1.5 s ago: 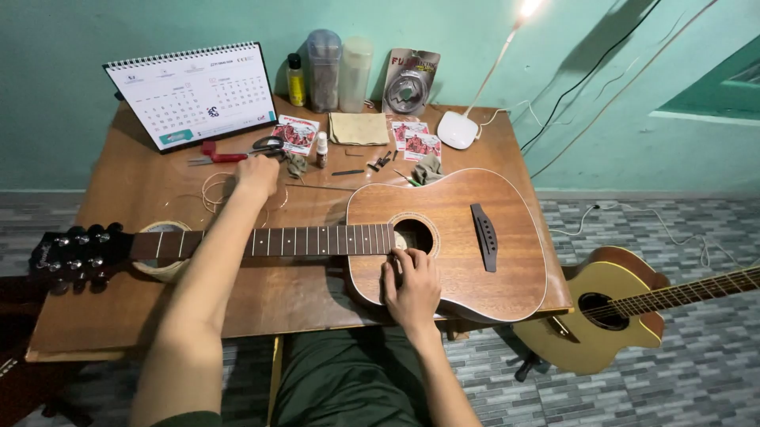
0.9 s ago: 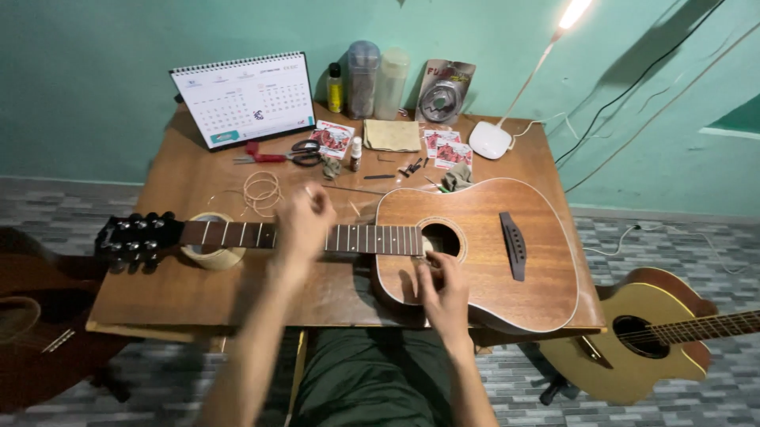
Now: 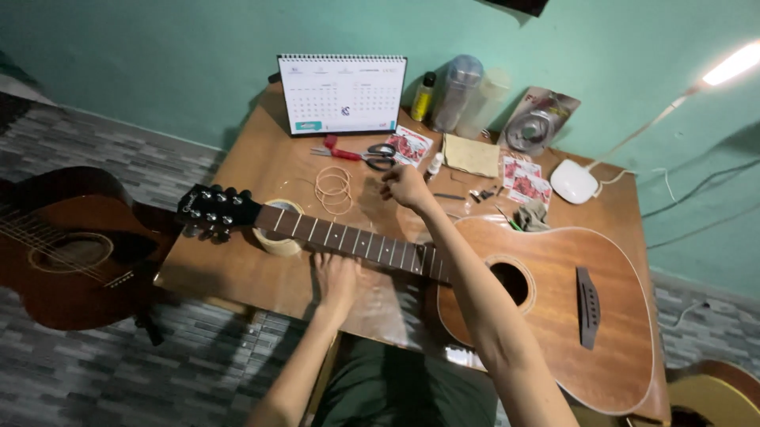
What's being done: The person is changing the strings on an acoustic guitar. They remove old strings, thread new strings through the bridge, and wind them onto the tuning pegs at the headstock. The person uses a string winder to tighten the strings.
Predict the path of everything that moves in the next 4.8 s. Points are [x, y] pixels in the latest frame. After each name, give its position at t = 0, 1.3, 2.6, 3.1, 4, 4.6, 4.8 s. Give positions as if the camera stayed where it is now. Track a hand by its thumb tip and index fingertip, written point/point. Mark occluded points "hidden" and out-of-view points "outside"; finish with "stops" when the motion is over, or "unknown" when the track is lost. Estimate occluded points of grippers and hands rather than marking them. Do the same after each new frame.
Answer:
thin steel guitar string: [378, 197] [432, 346] [391, 199] [408, 179] [428, 201] [410, 207] [433, 206]
coiled thin guitar string: [299, 186] [299, 186] [299, 186] [351, 185] [367, 191] stops
left hand: [356, 262]/[354, 259] [402, 329]/[412, 329] [282, 161]/[282, 151] [335, 166]/[337, 167] [389, 274]/[390, 275] [399, 281]/[392, 264] [413, 291]/[407, 285]
right hand: [388, 184]/[379, 181] [482, 348]/[466, 334] [402, 195]/[406, 195] [412, 162]/[414, 159] [427, 182]/[426, 186] [420, 200]/[418, 216] [443, 191]/[440, 187]

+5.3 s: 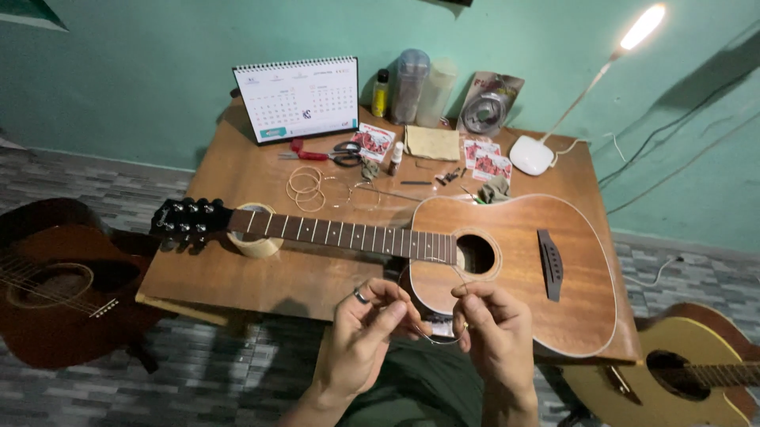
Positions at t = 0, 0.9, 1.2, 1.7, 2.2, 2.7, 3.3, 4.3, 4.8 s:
thin steel guitar string: [437, 311] [439, 346] [454, 349] [443, 348] [442, 348] [445, 342] [440, 346] [441, 353] [438, 355]
left hand: [401, 305]/[406, 302] [445, 356]/[447, 351] [445, 344]/[449, 337] [430, 350]/[438, 355] [434, 337]/[440, 352] [437, 330]/[438, 320] [430, 330]/[433, 320] [426, 319]/[427, 326] [430, 319]/[432, 328]
right hand: [467, 297]/[456, 293] [452, 347]/[459, 310] [478, 332]/[465, 332] [468, 329]/[454, 332] [469, 331]/[463, 333] [462, 335]/[457, 332] [463, 332]/[459, 328] [458, 332]/[460, 322] [462, 347]/[447, 332]

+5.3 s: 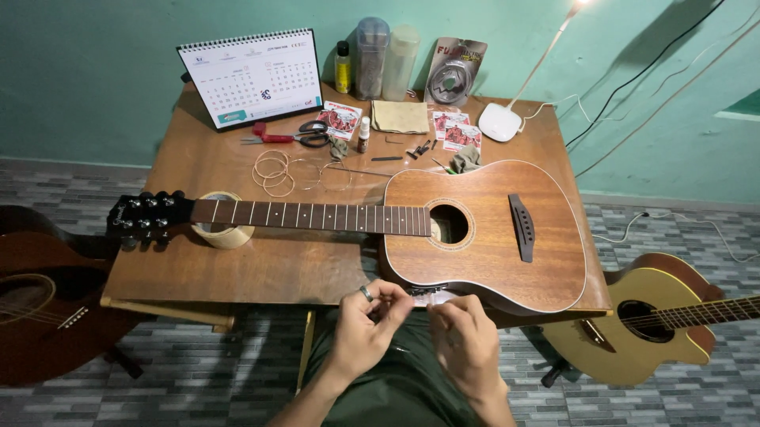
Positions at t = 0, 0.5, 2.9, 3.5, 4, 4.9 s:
thin steel guitar string: [418, 323] [424, 323] [424, 285] [428, 299] [424, 292] [410, 294]
left hand: [411, 301]/[409, 304] [417, 319]/[424, 311] unknown
right hand: [429, 315]/[439, 307] [434, 302]/[437, 312] [454, 284]/[467, 276] [448, 289]/[451, 281] [464, 280]/[469, 278] [437, 270]/[457, 258]

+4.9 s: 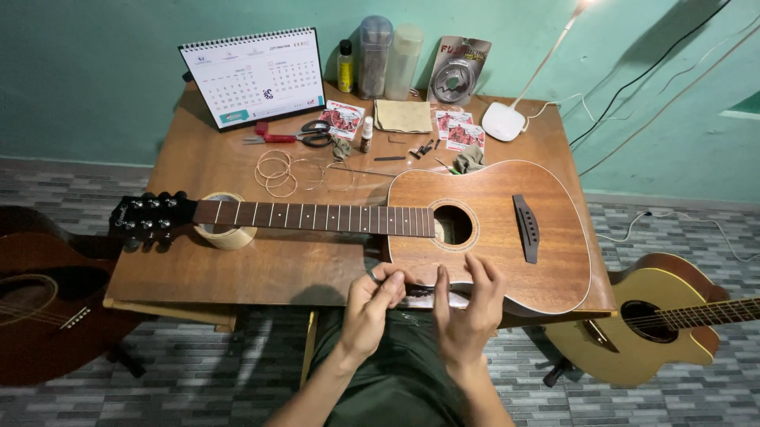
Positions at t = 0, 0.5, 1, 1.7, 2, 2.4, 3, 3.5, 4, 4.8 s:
thin steel guitar string: [413, 294] [420, 299] [413, 301] [419, 296] [417, 297] [416, 293] [433, 298] [422, 290] [411, 287] [419, 292]
left hand: [400, 275]/[413, 283] [398, 285]/[404, 297] [405, 278]/[399, 304] [412, 284]/[415, 286] [409, 290]/[408, 303] [394, 267]/[397, 277] [392, 301]/[408, 281] [402, 286]/[409, 280] [379, 273]/[383, 266] [399, 288]/[391, 278]
right hand: [441, 270]/[461, 258] [444, 292]/[430, 288] [433, 296]/[432, 304] [429, 297]/[428, 292] [435, 286]/[428, 287] [440, 271]/[437, 272] [471, 286]/[465, 275] [450, 283]/[448, 272] [447, 299]/[428, 287] [460, 282]/[446, 280]

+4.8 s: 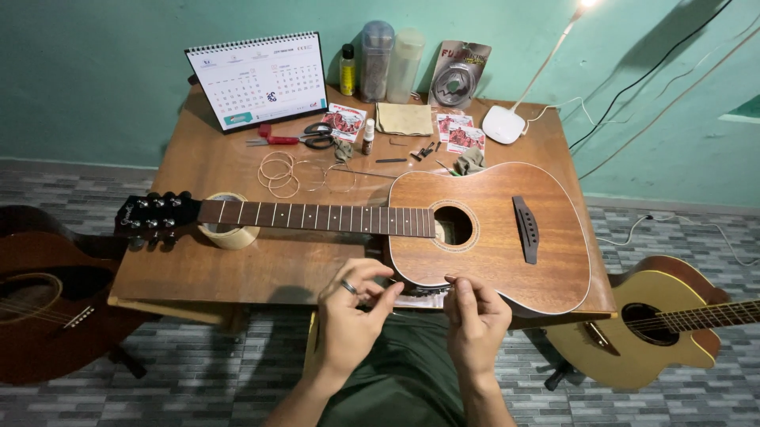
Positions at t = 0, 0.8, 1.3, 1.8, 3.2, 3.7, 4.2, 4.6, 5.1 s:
thin steel guitar string: [422, 291] [421, 303] [424, 294] [419, 291] [338, 308] [324, 251] [330, 241] [344, 247] [372, 237]
left hand: [402, 287]/[394, 276] [409, 304]/[414, 302] [411, 295]/[421, 277] [406, 289]/[413, 286] [104, 295]/[116, 297] unknown
right hand: [462, 281]/[448, 280] [450, 279]/[435, 281] [449, 285]/[437, 281] [437, 300]/[429, 290] [559, 327]/[562, 341] [554, 245]/[546, 237] [543, 210]/[540, 210] [531, 216]/[529, 222] [379, 246]/[378, 239]

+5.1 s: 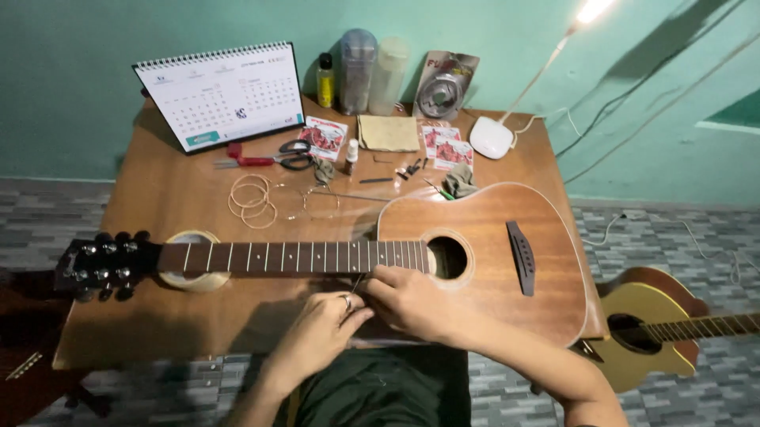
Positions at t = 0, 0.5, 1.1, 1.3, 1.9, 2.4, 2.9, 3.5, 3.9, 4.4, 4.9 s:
thin steel guitar string: [359, 287] [353, 308] [371, 326] [383, 328] [390, 327] [394, 329] [471, 286] [472, 281] [470, 281] [477, 276] [451, 261]
black bridge pin: hidden [383, 160] [470, 183] [544, 225] [525, 247] [527, 250] [529, 260] [530, 261] [533, 282] [533, 282] hidden
left hand: [370, 314]/[363, 313] [349, 300]/[356, 308] [353, 312]/[362, 320] [366, 313]/[375, 323] [375, 319]/[384, 326] [382, 320]/[389, 327] [476, 296]/[470, 296] [472, 293]/[463, 293] [472, 295]/[464, 294] [476, 287]/[474, 293] [439, 263]/[431, 267]
right hand: [367, 299]/[366, 290] [398, 172]/[391, 171] [468, 184]/[470, 184] [547, 223]/[542, 221] [521, 257]/[521, 242] [524, 252]/[519, 245] [525, 267]/[523, 256] [528, 285]/[520, 258] [532, 276]/[527, 238] [537, 259]/[523, 239] [496, 251]/[490, 249]

